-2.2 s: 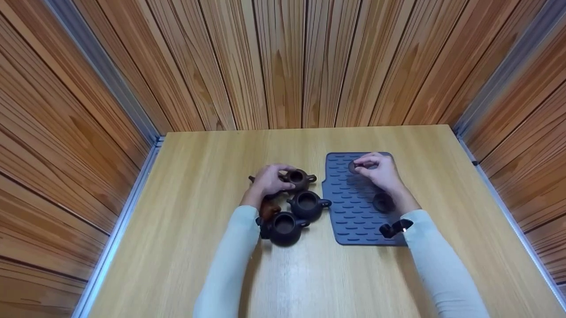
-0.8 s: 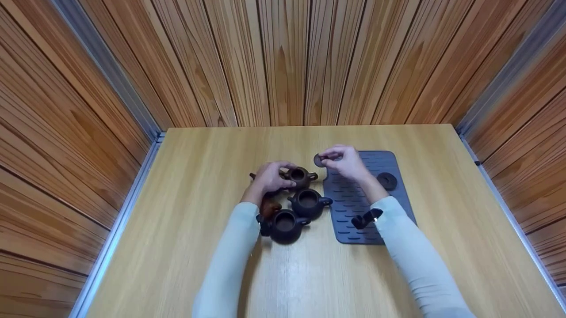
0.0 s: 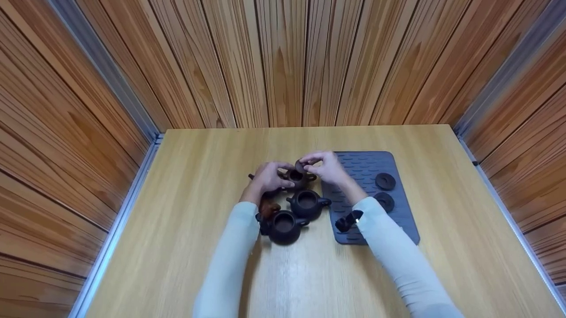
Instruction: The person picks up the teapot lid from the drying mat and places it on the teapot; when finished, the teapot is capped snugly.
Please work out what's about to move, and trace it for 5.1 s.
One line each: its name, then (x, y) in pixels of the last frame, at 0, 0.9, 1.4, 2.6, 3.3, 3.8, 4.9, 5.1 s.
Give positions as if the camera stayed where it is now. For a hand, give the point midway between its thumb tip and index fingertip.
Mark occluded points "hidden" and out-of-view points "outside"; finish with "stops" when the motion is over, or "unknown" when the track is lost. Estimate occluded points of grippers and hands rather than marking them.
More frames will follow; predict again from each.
left hand: (299, 177) (299, 177) (299, 177) (299, 177) (294, 177) (293, 181) (304, 199) (305, 198)
right hand: (306, 165) (301, 172) (301, 173) (302, 174) (306, 175) (306, 175) (321, 173) (326, 174)

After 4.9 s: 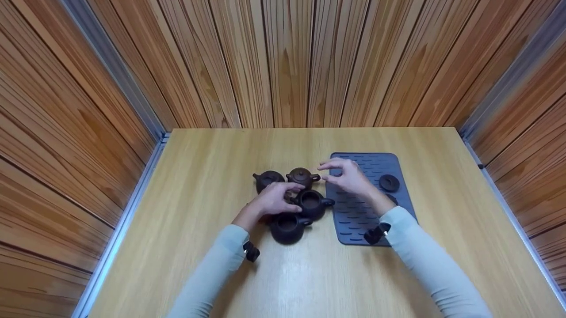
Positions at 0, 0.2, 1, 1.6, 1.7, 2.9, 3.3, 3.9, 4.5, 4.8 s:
dark round teapot lid: (390, 201) (390, 201) (390, 201) (390, 201) (390, 201) (386, 204) (387, 204) (386, 204) (383, 202) (378, 201)
right hand: (324, 174) (330, 174) (361, 176) (380, 181) (385, 181) (387, 200) (389, 203) (389, 202) (386, 199) (381, 199)

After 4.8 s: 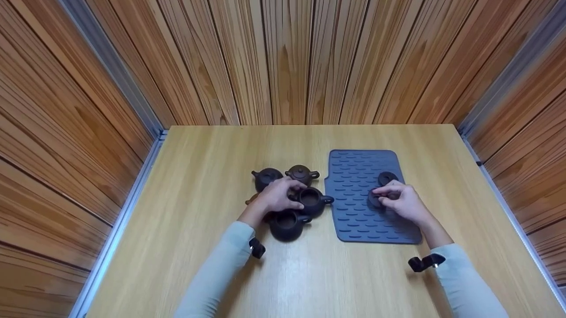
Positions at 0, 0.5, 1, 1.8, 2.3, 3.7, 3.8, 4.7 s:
dark round teapot lid: (377, 198) (366, 194) (352, 189) (329, 183) (317, 187) (308, 196) stops
right hand: (380, 196) (369, 193) (354, 187) (331, 183) (320, 186) (313, 196) stops

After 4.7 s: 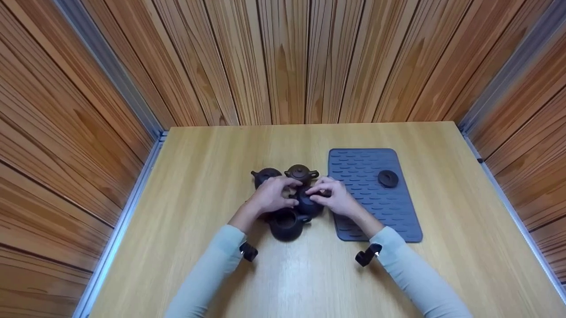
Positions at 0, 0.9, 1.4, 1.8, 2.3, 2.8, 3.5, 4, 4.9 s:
left hand: (304, 194) (294, 214) (284, 219) stops
right hand: (312, 196) (314, 198) (314, 199) (314, 198) (316, 198) (328, 192) (360, 178) (383, 169) (390, 174)

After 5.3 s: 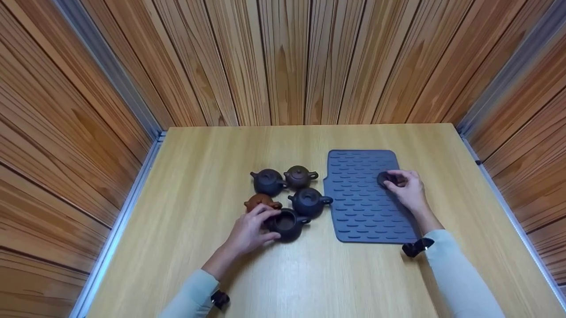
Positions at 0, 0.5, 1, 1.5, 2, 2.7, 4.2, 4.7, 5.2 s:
dark round teapot lid: (386, 179) (386, 180) (384, 180) (379, 181) (371, 186) (350, 186) (301, 193) (292, 202) (288, 210)
right hand: (390, 178) (391, 179) (391, 179) (386, 181) (377, 184) (356, 186) (309, 193) (298, 202) (295, 210)

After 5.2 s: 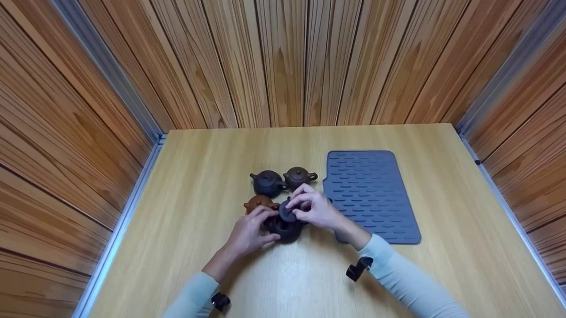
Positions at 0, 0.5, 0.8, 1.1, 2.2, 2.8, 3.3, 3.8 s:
left hand: (283, 225) (283, 225) (283, 225) (283, 225) (282, 224) (277, 217) (252, 207) (226, 204)
right hand: (294, 211) (292, 217) (290, 219) (290, 220) (291, 218) (314, 211) (347, 199) (379, 196)

